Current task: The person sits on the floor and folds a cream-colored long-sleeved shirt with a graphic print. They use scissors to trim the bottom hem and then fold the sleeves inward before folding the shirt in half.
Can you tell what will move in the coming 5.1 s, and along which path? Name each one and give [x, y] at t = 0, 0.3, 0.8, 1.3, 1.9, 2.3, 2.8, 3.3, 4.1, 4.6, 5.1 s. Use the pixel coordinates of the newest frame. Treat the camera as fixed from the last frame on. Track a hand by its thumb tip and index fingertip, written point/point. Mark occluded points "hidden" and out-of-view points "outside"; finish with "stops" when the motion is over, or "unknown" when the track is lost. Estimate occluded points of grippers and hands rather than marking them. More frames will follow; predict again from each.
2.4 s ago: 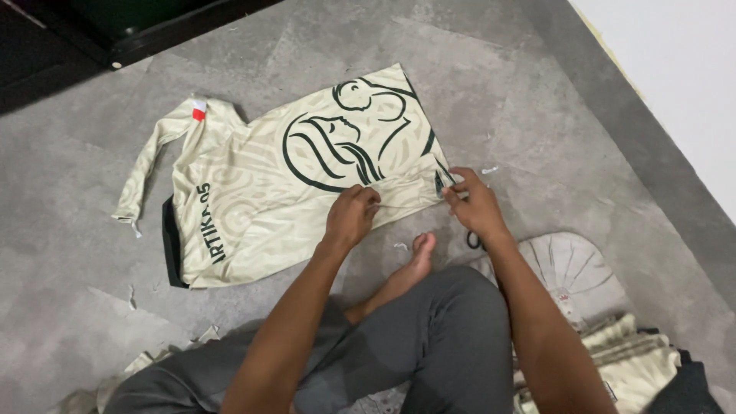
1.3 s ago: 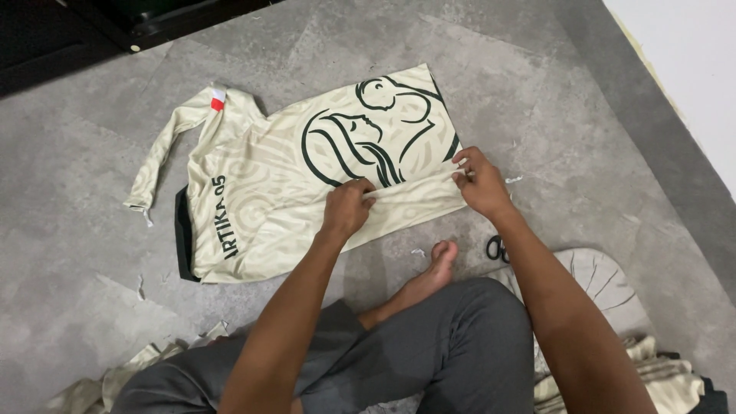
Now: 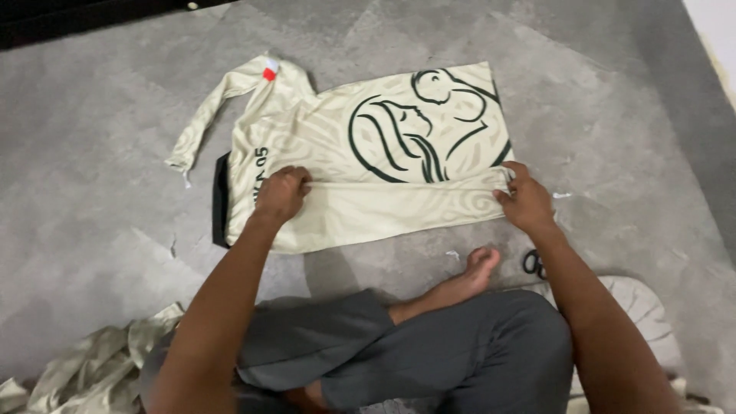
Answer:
cream long-sleeved printed shirt: [363, 161] [364, 162] [364, 158] [364, 157] [360, 162] [365, 168] [366, 169] [365, 169] [354, 171] [353, 169] [347, 172]
left hand: [307, 187]/[307, 180] [303, 207]/[294, 193] [299, 199]/[295, 194] [303, 197]/[297, 190] [241, 248]/[243, 237] [248, 245]/[229, 224] [235, 247]/[241, 231] [232, 248]/[251, 233] [235, 245]/[232, 241] [236, 242]/[232, 241] [239, 250]/[231, 242]
right hand: [497, 192]/[504, 167] [497, 192]/[507, 166] [496, 189]/[502, 163] [498, 189]/[501, 166] [487, 200]/[496, 164] [493, 208]/[501, 172] [493, 210]/[501, 172] [491, 210]/[499, 174] [388, 200]/[381, 182] [314, 196]/[309, 190] [308, 251]/[295, 232]

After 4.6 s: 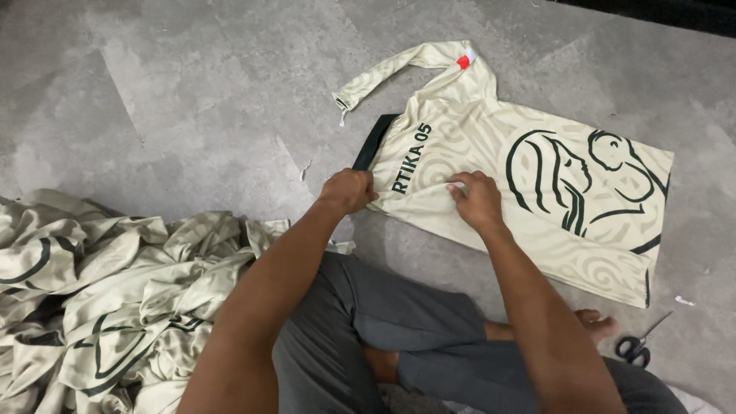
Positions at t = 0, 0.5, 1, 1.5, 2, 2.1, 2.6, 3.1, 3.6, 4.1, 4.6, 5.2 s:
left hand: [374, 195]/[367, 192] [373, 203]/[365, 192] [378, 199]/[367, 197] [375, 203]/[368, 191] [377, 202]/[372, 196] [377, 201]/[369, 194] [374, 209]/[369, 203] [375, 217]/[370, 212] [365, 214]/[370, 210] [360, 211]/[353, 218] [363, 197]/[365, 197] [361, 200]/[360, 197]
right hand: [452, 188]/[448, 180] [434, 234]/[431, 212] [605, 276]/[611, 261] [628, 292]/[643, 294] [634, 293]/[645, 311] [638, 299]/[657, 316] [633, 306]/[643, 315] [623, 302]/[637, 323] [625, 300]/[634, 313] [635, 295]/[647, 302] [629, 298]/[642, 303] [629, 301]/[643, 306]

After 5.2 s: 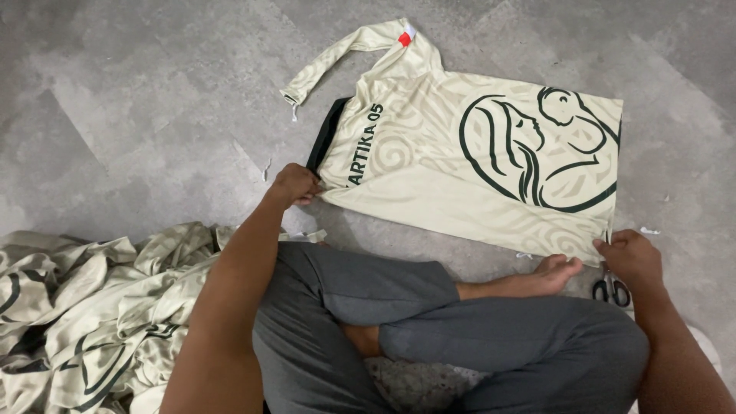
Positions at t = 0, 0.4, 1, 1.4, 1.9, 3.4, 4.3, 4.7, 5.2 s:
left hand: [322, 188]/[321, 185] [318, 188]/[318, 188] [335, 182]/[329, 183] [372, 192]/[368, 182] [369, 180]/[367, 175] [370, 174]/[372, 169] [350, 191]/[345, 183] [335, 198]/[330, 180] [321, 200]/[318, 189]
right hand: [595, 240]/[611, 243] [592, 242]/[609, 243] [592, 234]/[605, 221] [584, 235]/[590, 219] [599, 219]/[600, 211] [588, 225]/[590, 212] [589, 223]/[596, 212] [595, 226]/[597, 210] [483, 193]/[476, 183]

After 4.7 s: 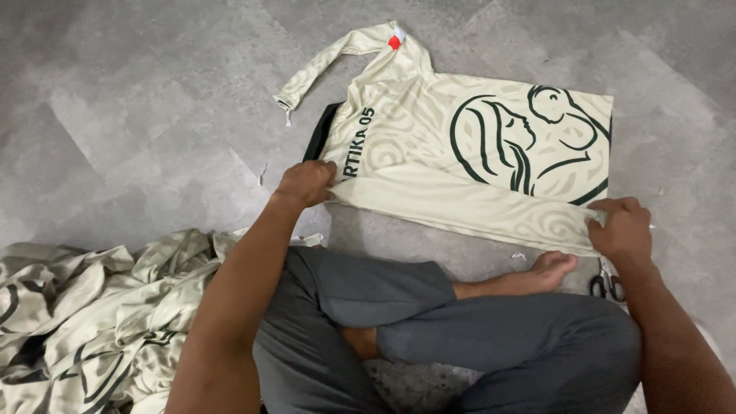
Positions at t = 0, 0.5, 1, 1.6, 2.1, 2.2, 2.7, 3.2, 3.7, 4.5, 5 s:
left hand: [331, 200]/[326, 183] [317, 202]/[315, 192] [317, 200]/[314, 192] [316, 187]/[313, 185] [310, 190]/[303, 185] [310, 189]/[297, 169] [316, 188]/[301, 178] [320, 191]/[314, 188] [334, 199]/[325, 189] [322, 190]/[319, 186] [323, 197]/[322, 189]
right hand: [591, 221]/[593, 205] [478, 191]/[471, 181] [423, 164]/[423, 153] [387, 204]/[380, 196] [375, 218]/[362, 210] [375, 219]/[361, 211] [353, 230]/[345, 203] [367, 218]/[358, 194] [580, 210]/[590, 198] [591, 240]/[608, 235] [586, 250]/[590, 246]

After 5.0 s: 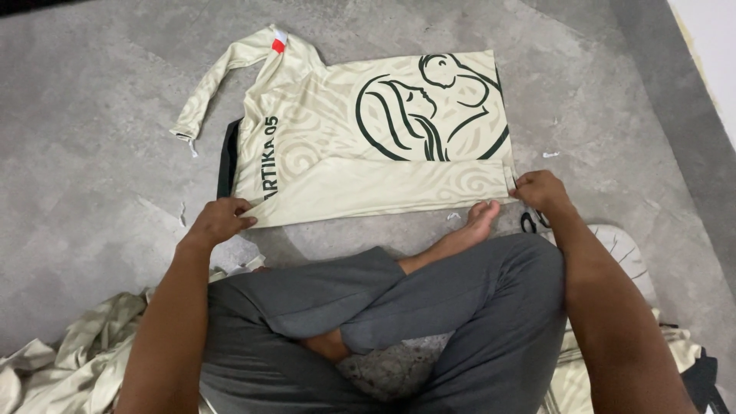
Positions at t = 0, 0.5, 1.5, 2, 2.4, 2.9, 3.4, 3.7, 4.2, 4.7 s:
cream long-sleeved printed shirt: [371, 141] [372, 145] [367, 143] [360, 144] [360, 144] [360, 146] [361, 144] [352, 146] [356, 146] [358, 146]
left hand: [253, 219]/[251, 211] [259, 223]/[256, 214] [246, 232]/[251, 214] [240, 228]/[240, 217] [245, 227]/[241, 216] [242, 222]/[243, 215] [239, 221]/[239, 213] [232, 215]/[228, 212] [262, 219]/[254, 213] [262, 241]/[255, 213]
right hand: [512, 192]/[514, 188] [517, 192]/[522, 192] [428, 179]/[425, 163] [322, 175]/[316, 162] [333, 169]/[330, 158] [335, 162]/[331, 156] [335, 162]/[330, 149] [306, 203]/[292, 179] [295, 222]/[288, 197] [352, 179]/[363, 153]

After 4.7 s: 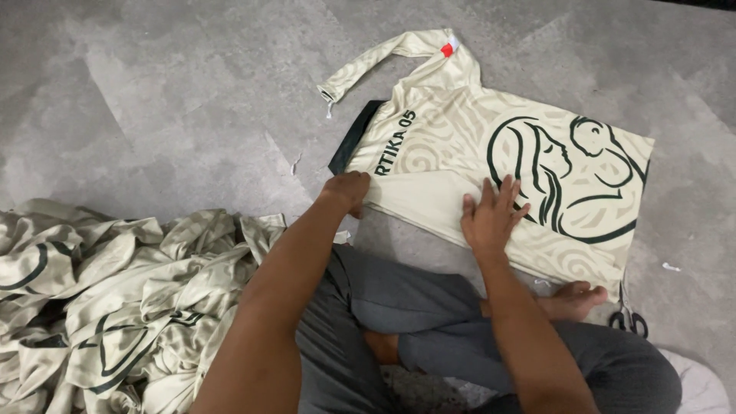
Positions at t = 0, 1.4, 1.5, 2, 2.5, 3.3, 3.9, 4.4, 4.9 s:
cream long-sleeved printed shirt: [491, 173] [490, 172] [489, 172] [490, 173] [490, 174] [480, 183] [473, 188] stops
left hand: [357, 217]/[361, 189] [494, 236]/[501, 203] [507, 240]/[513, 204] [513, 241]/[509, 200] [506, 234]/[500, 192] [452, 224]/[446, 186] [455, 227]/[437, 190] [392, 118]/[387, 93] [412, 86]/[403, 84]
right hand: [467, 199]/[488, 180] [608, 256]/[607, 244] [605, 255]/[605, 245] [613, 252]/[619, 251] [580, 263]/[574, 260] [576, 267]/[573, 273] [580, 280]/[572, 282] [608, 210]/[608, 213] [624, 149]/[623, 129]

